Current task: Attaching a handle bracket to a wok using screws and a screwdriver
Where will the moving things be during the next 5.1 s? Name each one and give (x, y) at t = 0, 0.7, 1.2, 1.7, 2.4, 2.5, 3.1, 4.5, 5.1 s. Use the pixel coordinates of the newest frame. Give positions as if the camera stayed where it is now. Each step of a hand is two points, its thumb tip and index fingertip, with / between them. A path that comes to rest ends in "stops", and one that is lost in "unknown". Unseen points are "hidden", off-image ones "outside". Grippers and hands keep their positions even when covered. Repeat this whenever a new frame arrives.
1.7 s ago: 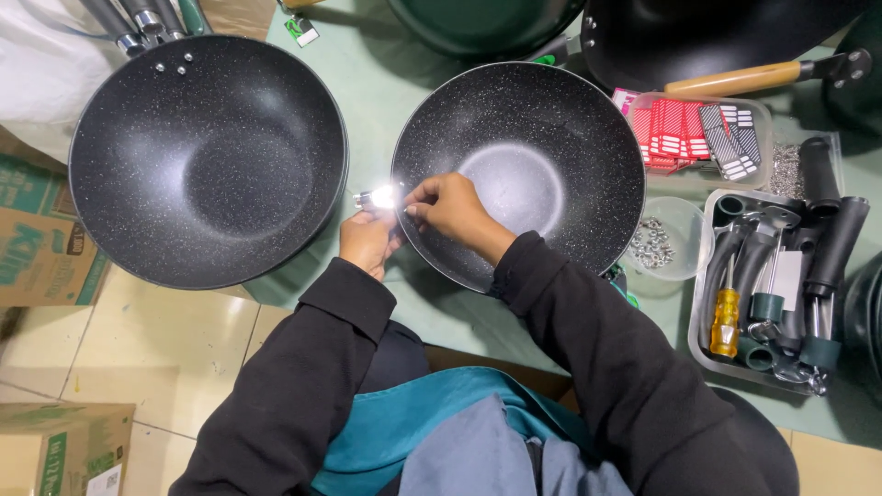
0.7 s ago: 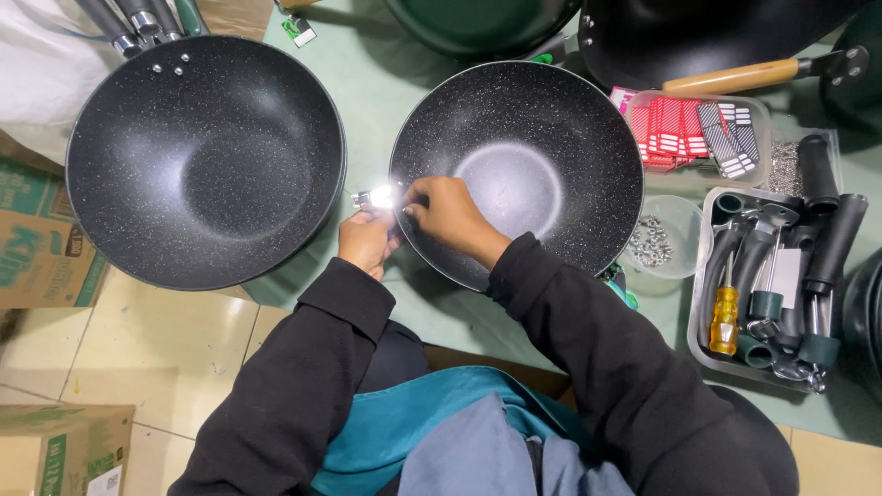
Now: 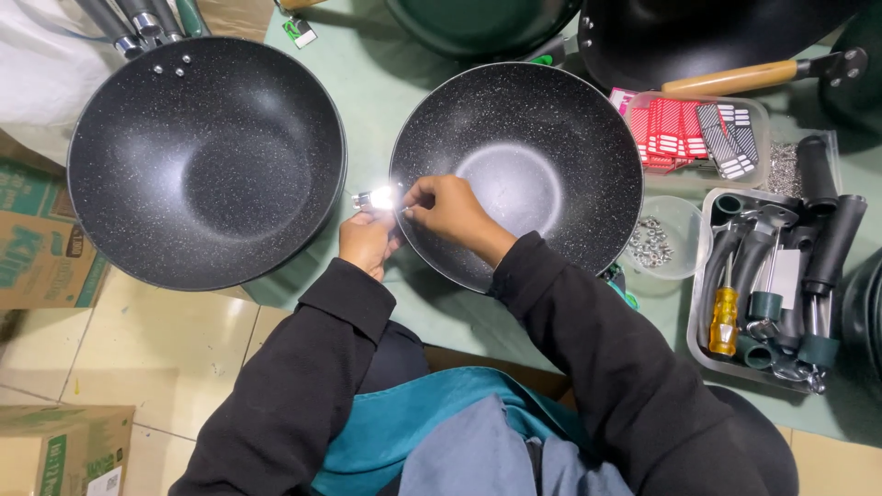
left hand: (400, 215)/(395, 210) (398, 215)/(396, 210) (391, 209)/(392, 203) (391, 212)/(385, 203) (391, 212)/(386, 205) (392, 212)/(387, 203) (388, 207)/(382, 200) (383, 206)/(383, 204) (389, 217)/(392, 213)
right hand: (409, 213)/(407, 206) (404, 212)/(404, 208) (412, 205)/(413, 204) (410, 211)/(411, 208) (406, 207)/(405, 202) (406, 207)/(406, 203) (407, 209)/(407, 205) (405, 206)/(408, 204) (399, 229)/(406, 209)

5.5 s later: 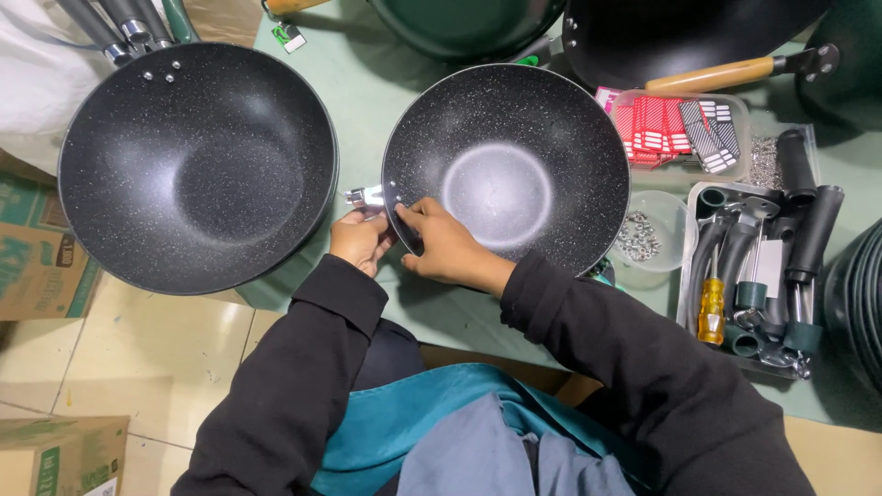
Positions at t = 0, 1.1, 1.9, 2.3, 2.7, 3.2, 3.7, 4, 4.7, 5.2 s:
speckled black wok with green exterior: (506, 176) (505, 178) (499, 177) (549, 163) (567, 176) (572, 178) (577, 190) (566, 194) (554, 199) (553, 198)
shiny metal handle bracket: (364, 197) (368, 194) (359, 147) (570, 13) (677, 61) (701, 87) (722, 110) (709, 121) (697, 126) (697, 126)
left hand: (388, 211)/(387, 206) (392, 213)/(387, 208) (396, 182)/(390, 175) (563, 92)/(564, 98) (658, 113)/(658, 112) (678, 132)/(684, 134) (683, 153)/(691, 154) (672, 158)/(677, 152) (655, 171)/(659, 161) (660, 161)/(663, 163)
right hand: (405, 261)/(401, 208) (423, 256)/(403, 212) (440, 226)/(402, 189) (564, 195)/(565, 99) (640, 188)/(634, 131) (652, 200)/(644, 146) (664, 194)/(653, 161) (653, 200)/(646, 166) (642, 204)/(634, 172) (639, 204)/(633, 171)

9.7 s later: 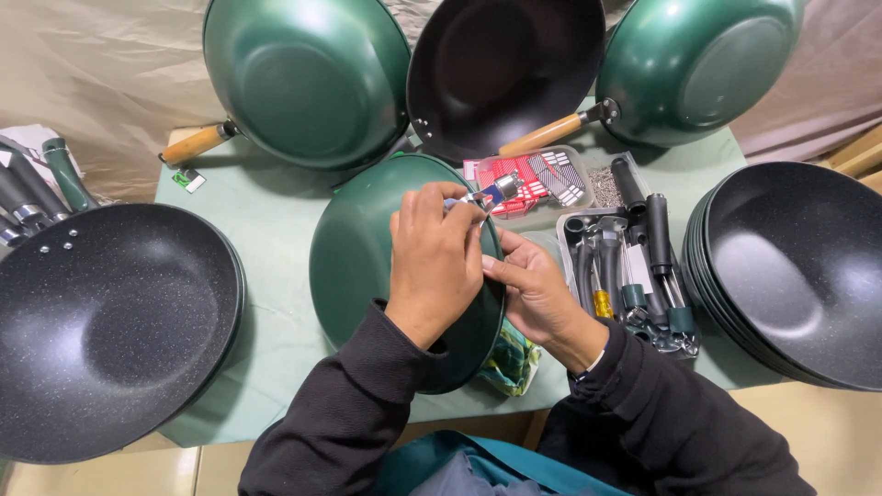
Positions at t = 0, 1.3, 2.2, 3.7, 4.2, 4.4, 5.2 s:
speckled black wok with green exterior: (407, 273) (406, 273) (400, 270) (394, 288) stops
shiny metal handle bracket: (493, 193) (494, 193) (483, 194) (526, 295) stops
yellow-handled screwdriver: (601, 295) (601, 295) (601, 295) (601, 295) (602, 321) (600, 318) (489, 265)
left hand: (475, 228)/(475, 224) (477, 226)/(473, 224) (461, 225)/(463, 227) (498, 318)/(494, 304) (512, 314)/(495, 287) (515, 314)/(496, 286) (502, 269)/(496, 226)
right hand: (477, 257)/(469, 230) (477, 258)/(468, 230) (478, 264)/(464, 233) (581, 215)/(571, 208) (598, 263)/(601, 264) (596, 257)/(600, 260) (501, 225)/(520, 219)

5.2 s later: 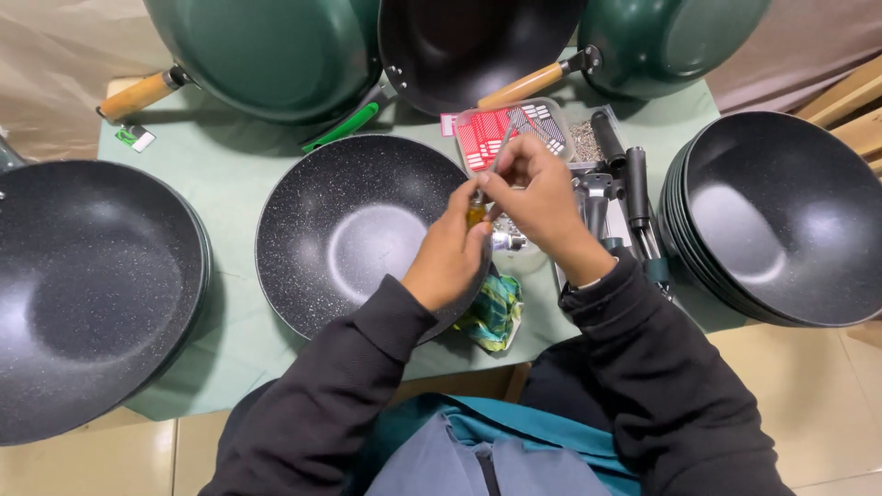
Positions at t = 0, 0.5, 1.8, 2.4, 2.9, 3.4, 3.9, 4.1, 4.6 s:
yellow-handled screwdriver: (487, 182) (419, 225) (432, 236) (432, 240) (430, 234) stops
left hand: (486, 218)/(478, 174) (407, 255)/(404, 240) (411, 259)/(412, 244) (415, 265)/(415, 249) (413, 255)/(401, 237) (403, 252)/(397, 229) (406, 251)/(395, 233) stops
right hand: (484, 173)/(502, 167) (478, 212)/(481, 213) (480, 210)/(477, 212) stops

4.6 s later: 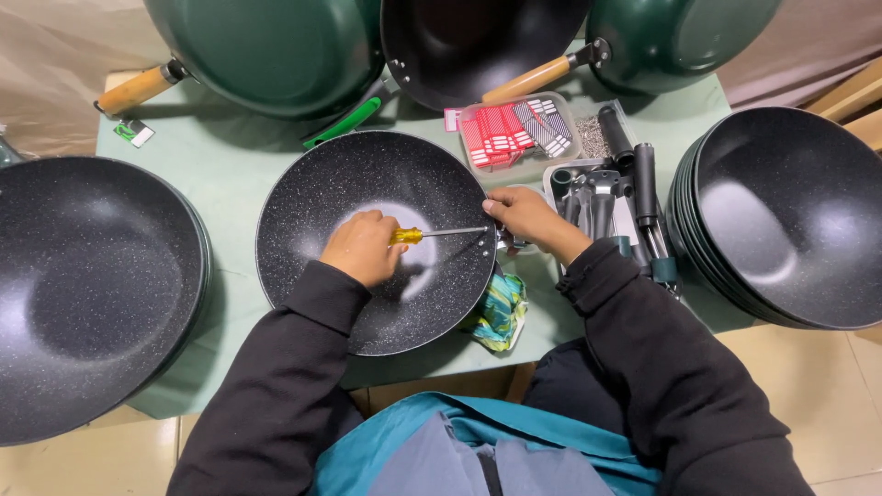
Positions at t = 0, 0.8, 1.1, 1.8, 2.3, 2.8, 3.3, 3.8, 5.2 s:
shiny metal handle bracket: (511, 240) (511, 239) (512, 238) (510, 237) (506, 221) stops
yellow-handled screwdriver: (427, 234) (427, 232) (427, 232) (426, 231) (424, 222) (421, 216) (422, 215) (422, 216) (427, 223)
left hand: (403, 248)/(392, 234) (403, 247)/(392, 227) (403, 246)/(394, 229) (402, 246)/(392, 228) (397, 240)/(388, 226) (396, 231)/(386, 217) (397, 230)/(388, 207) (398, 230)/(388, 207) (408, 242)/(401, 220)
right hand: (485, 205)/(479, 205) (485, 205)/(479, 206) (483, 205)/(478, 205) (484, 202)/(479, 203) (484, 187)/(484, 188) stops

